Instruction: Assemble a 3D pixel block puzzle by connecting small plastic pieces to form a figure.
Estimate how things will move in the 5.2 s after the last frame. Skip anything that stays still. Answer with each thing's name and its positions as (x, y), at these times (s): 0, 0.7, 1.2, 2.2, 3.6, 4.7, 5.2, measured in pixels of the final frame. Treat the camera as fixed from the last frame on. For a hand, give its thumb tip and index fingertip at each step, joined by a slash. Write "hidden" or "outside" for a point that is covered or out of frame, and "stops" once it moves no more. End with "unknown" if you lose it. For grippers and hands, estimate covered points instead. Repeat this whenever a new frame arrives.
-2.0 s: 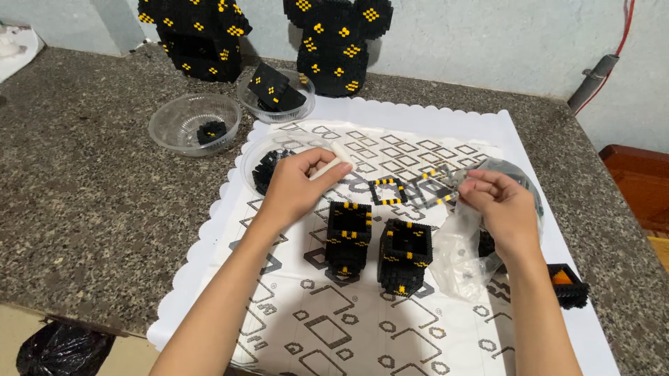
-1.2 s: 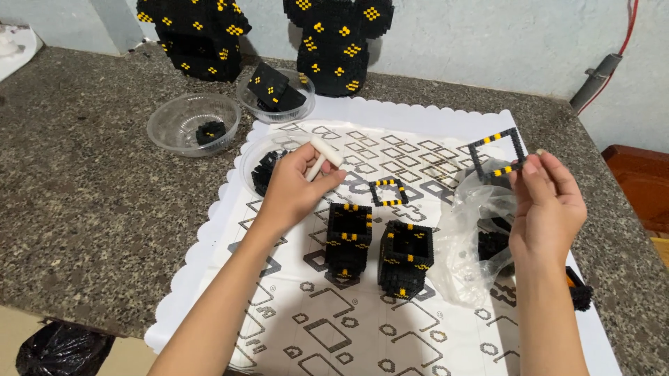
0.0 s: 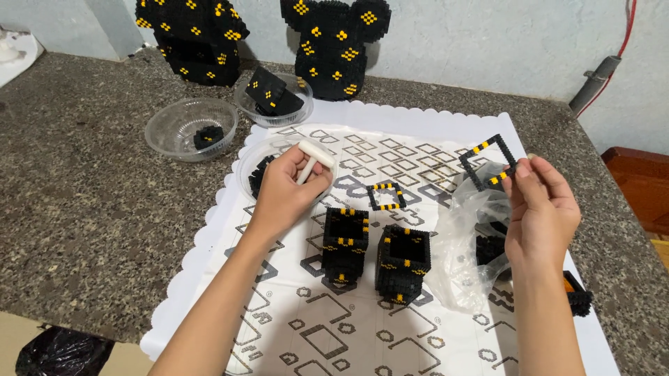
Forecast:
small white plastic mallet: (313, 160) (339, 183) (351, 187) (351, 188) (335, 187) (338, 192) (329, 189)
black and yellow square block frame: (489, 163) (380, 204) (385, 207) (404, 201) (352, 222) stops
black and yellow square block frame: (386, 196) (386, 196) (386, 196) (363, 204) hidden hidden hidden
left hand: (331, 177)/(325, 175) (354, 197)/(357, 185) (360, 204)/(359, 195) (349, 194)/(354, 202) (339, 205)/(336, 199) (349, 213)/(342, 204) (335, 200)/(332, 199)
right hand: (521, 171)/(532, 161) (398, 211)/(399, 190) (405, 205)/(407, 185) (416, 218)/(411, 210) (367, 239)/(362, 241) (365, 250)/(361, 212) (362, 249)/(365, 202)

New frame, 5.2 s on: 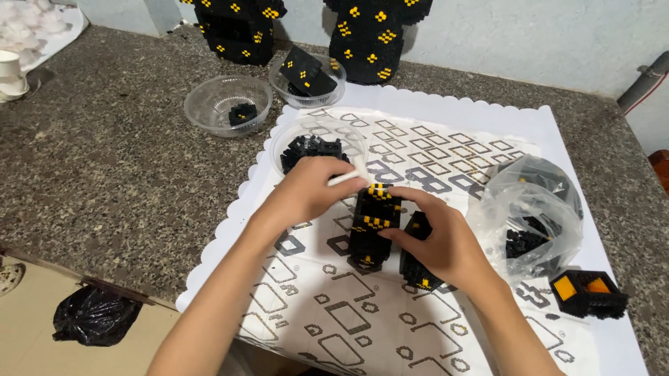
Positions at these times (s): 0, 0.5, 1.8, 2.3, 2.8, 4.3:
small white plastic mallet: (355, 172) (372, 206) (362, 194) (357, 194) (349, 205) (363, 215)
black and yellow square block frame: (378, 205) (379, 210) (378, 215) (380, 218) (373, 219) (379, 224)
left hand: (362, 183)/(357, 183) (358, 215)/(373, 203) (351, 211)/(367, 186) (349, 208)/(362, 191) (337, 217)/(349, 198) (349, 226)/(371, 210)
right hand: (386, 234)/(391, 187) (391, 233)/(390, 188) (390, 245)/(391, 196) (396, 236)/(382, 228) (413, 216)/(385, 210) (397, 248)/(383, 207)

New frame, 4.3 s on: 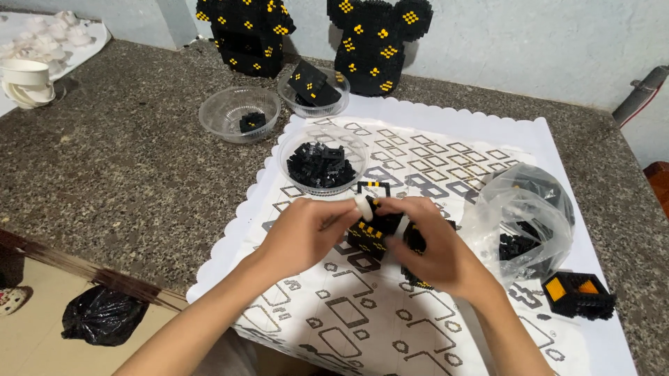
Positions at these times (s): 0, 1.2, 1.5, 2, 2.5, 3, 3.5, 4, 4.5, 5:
small white plastic mallet: (363, 208) (374, 189) (372, 219) (362, 212) (351, 186) (351, 183) (368, 207) (364, 195) (352, 184) (355, 201)
black and yellow square block frame: (377, 217) (377, 214) (378, 217) (378, 217) (381, 218) (374, 208) stops
hollow black and yellow block leg: (371, 233) (372, 231) (372, 234) (374, 234) (375, 232) (364, 222) (368, 225) (362, 225) stops
left hand: (349, 218)/(370, 203) (364, 199)/(377, 186) (359, 225)/(376, 214) (348, 230)/(365, 217) (348, 214)/(365, 204) (342, 195)/(356, 179) (356, 209)/(370, 206) (357, 202)/(361, 208) (348, 198)/(358, 183) (339, 213)/(352, 213)
right hand: (394, 240)/(381, 202) (387, 239)/(387, 188) (380, 235)/(375, 188) (380, 232)/(374, 190) (390, 233)/(376, 204) (377, 237)/(379, 182) (391, 232)/(383, 184) (389, 231)/(380, 186) (375, 235)/(375, 190) (374, 234)/(373, 189)

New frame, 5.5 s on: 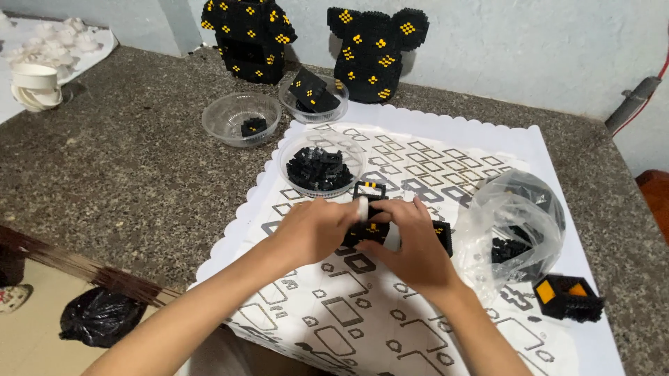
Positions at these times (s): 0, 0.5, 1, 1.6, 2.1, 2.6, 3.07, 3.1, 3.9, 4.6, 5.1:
small white plastic mallet: (363, 209) (361, 205) (374, 216) (370, 182) (368, 153) (369, 161) (371, 163) (371, 164) (374, 167) (381, 182) (372, 163)
black and yellow square block frame: (369, 190) (369, 190) (369, 190) (369, 190) (369, 190) (373, 186) (376, 185) (376, 185) (378, 186) (379, 193) (380, 178)
hollow black and yellow block leg: (365, 228) (373, 238) (373, 237) (375, 235) (372, 233) (373, 231) (375, 227) (375, 227) (376, 228) (378, 231) (381, 234)
left hand: (352, 216)/(358, 220) (351, 215)/(365, 208) (365, 220)/(379, 215) (366, 185)/(370, 187) (375, 152)/(371, 171) (381, 173)/(368, 176) (378, 174)/(365, 178) (378, 175)/(366, 179) (378, 174)/(369, 181) (372, 190)/(367, 189) (376, 190)/(368, 181)
right hand: (357, 244)/(369, 201) (366, 239)/(391, 192) (379, 245)/(398, 185) (380, 244)/(397, 187) (380, 245)/(392, 188) (380, 242)/(389, 199) (380, 238)/(389, 192) (380, 238)/(389, 190) (378, 238)/(392, 197) (381, 243)/(394, 202) (399, 224)/(419, 174)

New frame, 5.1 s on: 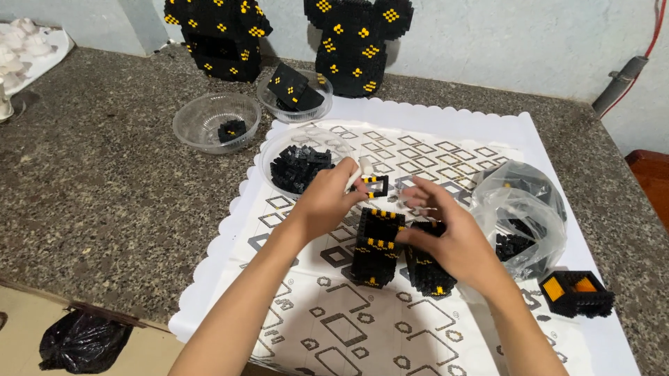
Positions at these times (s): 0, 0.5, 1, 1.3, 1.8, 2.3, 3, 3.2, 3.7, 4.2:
small white plastic mallet: (362, 169) (379, 200) (373, 197) (364, 181) (368, 187) (370, 187) (372, 193) (369, 184) (401, 232) (406, 236)
black and yellow square block frame: (372, 187) (387, 214) (383, 220) (383, 218) (384, 218) (384, 224) (384, 227) (388, 229) (390, 237) (392, 240)
hollow black and yellow block leg: (376, 250) (376, 250) (376, 250) (376, 250) (376, 250) (378, 251) (379, 252) (383, 255) (390, 268) (392, 274)
left hand: (368, 199)/(359, 189) (381, 232)/(371, 220) (381, 225)/(367, 213) (371, 204)/(359, 198) (375, 202)/(374, 197) (376, 205)/(377, 200) (380, 209)/(375, 207) (371, 190)/(368, 200) (404, 233)/(409, 196) (404, 244)/(412, 212)
right hand: (396, 238)/(414, 180) (420, 209)/(409, 187) (405, 226)/(398, 196) (407, 226)/(399, 197) (407, 232)/(398, 204) (399, 253)/(398, 202) (397, 255)/(392, 211) (402, 258)/(397, 214) (404, 267)/(398, 222) (410, 271)/(403, 224)

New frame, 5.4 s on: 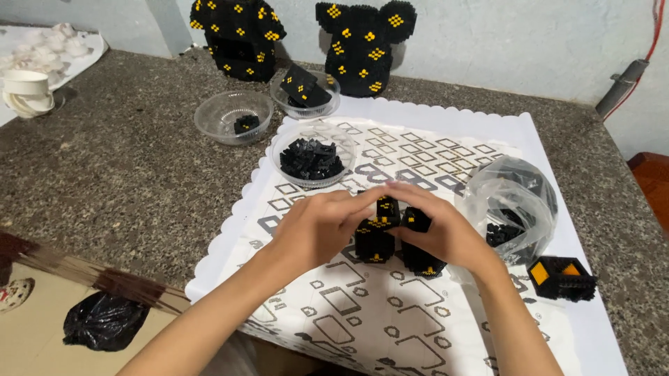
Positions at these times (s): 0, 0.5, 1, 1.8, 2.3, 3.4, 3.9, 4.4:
black and yellow square block frame: (380, 209) (380, 210) (372, 205) (368, 204) (360, 199) (357, 198) stops
hollow black and yellow block leg: (376, 231) (376, 233) (369, 228) (363, 224) (361, 221) (362, 216) (360, 216) (355, 219)
left hand: (367, 211)/(385, 189) (360, 207)/(383, 194) (355, 205)/(368, 177) (350, 201)/(365, 173) (352, 209)/(371, 188) (344, 214)/(374, 205) (336, 187)/(344, 159) (351, 211)/(370, 193)
right hand: (389, 234)/(377, 188) (373, 229)/(377, 218) (380, 226)/(369, 205) (350, 233)/(361, 216) (365, 231)/(360, 194) (388, 215)/(366, 208) (344, 236)/(353, 213) (368, 228)/(358, 213)

